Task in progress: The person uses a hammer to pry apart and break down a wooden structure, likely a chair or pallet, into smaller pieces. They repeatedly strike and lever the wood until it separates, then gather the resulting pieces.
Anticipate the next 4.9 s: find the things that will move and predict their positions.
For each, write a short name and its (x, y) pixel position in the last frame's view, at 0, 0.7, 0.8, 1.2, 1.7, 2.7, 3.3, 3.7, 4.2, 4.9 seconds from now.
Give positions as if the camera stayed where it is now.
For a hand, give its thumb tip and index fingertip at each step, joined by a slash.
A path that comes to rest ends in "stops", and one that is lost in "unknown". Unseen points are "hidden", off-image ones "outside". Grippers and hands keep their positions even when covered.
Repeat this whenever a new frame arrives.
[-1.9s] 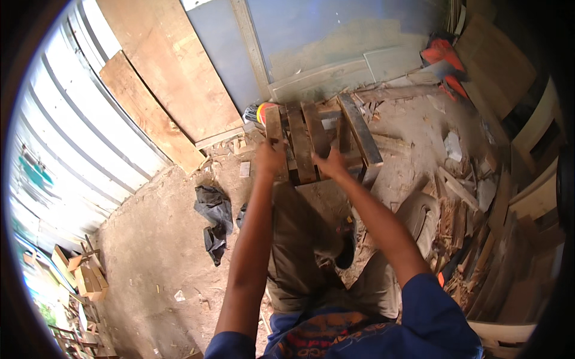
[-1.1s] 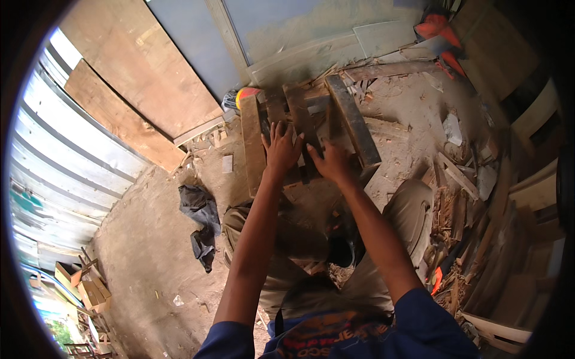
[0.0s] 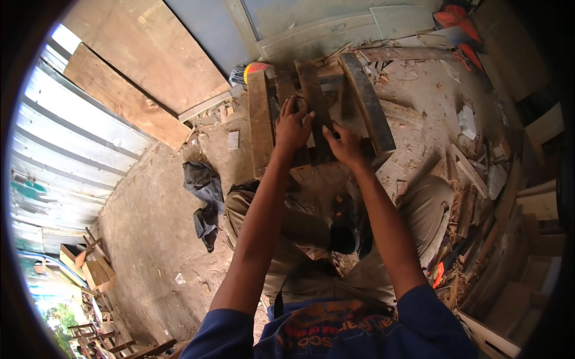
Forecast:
light brown wooden plank: (422, 171) (422, 171) (422, 171) (422, 171) (422, 171) (422, 117) (339, 97) stops
dark wooden slat: (314, 101) (316, 101) (317, 106) (317, 109) (350, 116) (309, 108) (314, 96) stops
brown wooden slat: (288, 108) (290, 107) (289, 108) (292, 108) (330, 125) (285, 110) (288, 106) stops
left hand: (313, 115)/(306, 104) (313, 115)/(306, 108) (312, 115)/(306, 108) (302, 111)/(294, 101) (396, 121)/(394, 114) (314, 124)/(301, 110) (322, 122)/(312, 107) (322, 123)/(312, 108) (330, 125)/(310, 107) (333, 123)/(305, 102)
right hand: (324, 128)/(329, 125) (323, 125)/(330, 123) (323, 124)/(328, 123) (322, 121)/(327, 125) (434, 163)/(428, 168) (411, 160)/(423, 151) (340, 141)/(364, 112) (341, 146)/(361, 118) (340, 148)/(356, 117) (340, 146)/(354, 114)

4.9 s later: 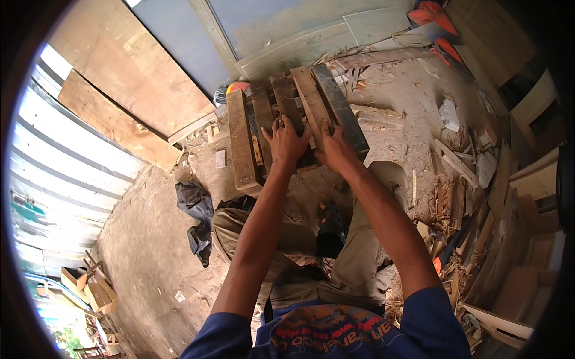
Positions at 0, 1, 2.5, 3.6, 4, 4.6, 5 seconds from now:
dark wooden slat: (288, 109) (290, 110) (291, 116) (292, 115) (292, 120) stops
left hand: (309, 133)/(282, 116) (311, 130)/(280, 119) (297, 137)/(284, 122) (296, 136)/(283, 122) (293, 134)/(284, 122) (299, 112)/(275, 112) (304, 115)/(279, 114)
right hand: (318, 154)/(328, 122) (318, 156)/(329, 121) (317, 154)/(327, 121) (318, 155)/(327, 124) (353, 122)/(357, 115) (293, 178)/(318, 158) (297, 176)/(320, 159)

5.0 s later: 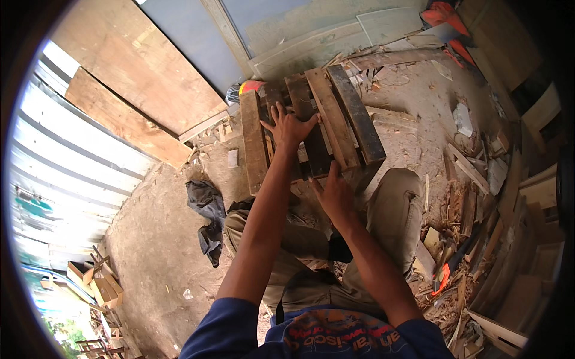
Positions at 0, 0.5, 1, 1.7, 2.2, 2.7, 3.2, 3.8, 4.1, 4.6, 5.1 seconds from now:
light brown wooden plank: (332, 117) (332, 117) (332, 117) (332, 117) (332, 117) (336, 118) (334, 116) (358, 95) (396, 100) (392, 113) (385, 115)
left hand: (320, 118)/(294, 115) (318, 118)/(293, 117) (318, 118)/(291, 116) (318, 118)/(291, 115) (319, 117)/(293, 116) (317, 111)/(293, 112) (310, 128)/(297, 114) (319, 125)/(291, 112) (326, 128)/(291, 113) stops
right hand: (312, 181)/(335, 163) (315, 180)/(334, 164) (313, 180)/(334, 164) (313, 180)/(334, 163) (313, 180)/(335, 163) (345, 163)/(347, 170) (344, 151)/(345, 158) (377, 149)/(372, 145) (400, 151)/(395, 148) (396, 150)/(391, 148) (393, 151)/(385, 151)

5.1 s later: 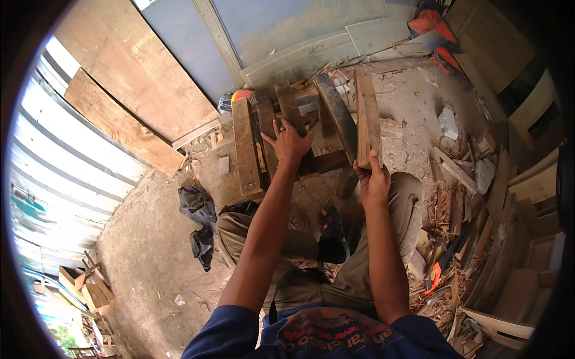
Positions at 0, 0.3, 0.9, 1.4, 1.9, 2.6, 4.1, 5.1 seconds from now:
light brown wooden plank: (367, 118) (369, 119) (366, 124) (362, 125) (361, 126) (391, 170) hidden (372, 194)
left hand: (311, 133)/(279, 119) (311, 131)/(281, 120) (316, 182)/(292, 150) (316, 177)/(298, 152) (315, 179)/(299, 154) (264, 166)/(260, 160) (267, 191)/(263, 180) (249, 211)/(246, 211)
right hand: (375, 151)/(369, 152) (374, 152)/(370, 152) (371, 152)/(366, 152) (368, 153)/(362, 153) (367, 152)/(362, 153) (395, 172)/(392, 176) (302, 173)/(321, 157) (266, 218)/(270, 216)

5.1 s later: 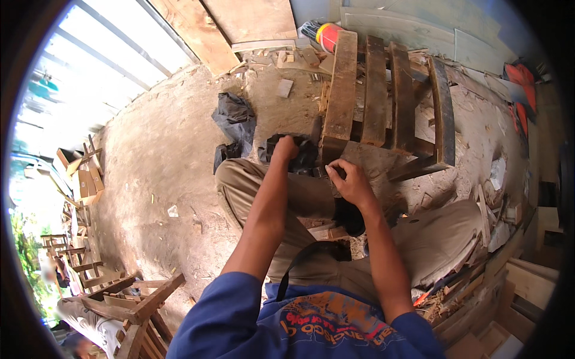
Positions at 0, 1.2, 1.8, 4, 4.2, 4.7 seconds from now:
left hand: (294, 147)/(290, 146) (301, 168)/(300, 167) (303, 165)/(305, 161) (278, 154)/(276, 155) (278, 153)/(275, 154) (322, 163)/(322, 162)
right hand: (328, 169)/(331, 167) (344, 187)/(345, 187) (340, 188)/(342, 189) (322, 180)/(325, 180) (323, 178)/(326, 177) (338, 167)/(336, 166)

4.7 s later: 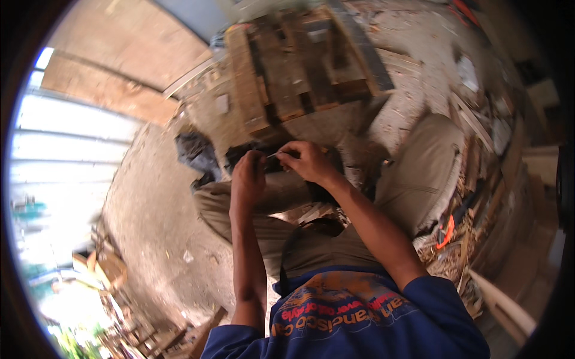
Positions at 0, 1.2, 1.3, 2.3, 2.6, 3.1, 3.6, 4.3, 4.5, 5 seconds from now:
claw hammer with wooden handle: hidden (440, 187) (443, 186) (426, 120) (408, 105) (388, 101) (358, 90) (347, 83) (356, 80) (366, 94)
small metal nails: (272, 155) (348, 124) (341, 119) (308, 84) (315, 84) (317, 84) (318, 88) (325, 88) (323, 89) hidden
left hand: (261, 159)/(261, 157) (346, 120)/(344, 117) (336, 116)/(334, 111) (313, 85)/(309, 80) (316, 83)/(313, 79) (318, 83)/(313, 78) (321, 89)/(317, 83) (322, 89)/(319, 82) (319, 91)/(318, 82) (312, 44)/(292, 30)
right hand: (278, 154)/(279, 153) (433, 189)/(442, 188) (438, 190)/(444, 190) (425, 121)/(426, 117) (402, 109)/(406, 108) (383, 107)/(388, 105) (359, 109)/(365, 87) (350, 103)/(354, 77) (356, 100)/(363, 74) (366, 114)/(372, 91)

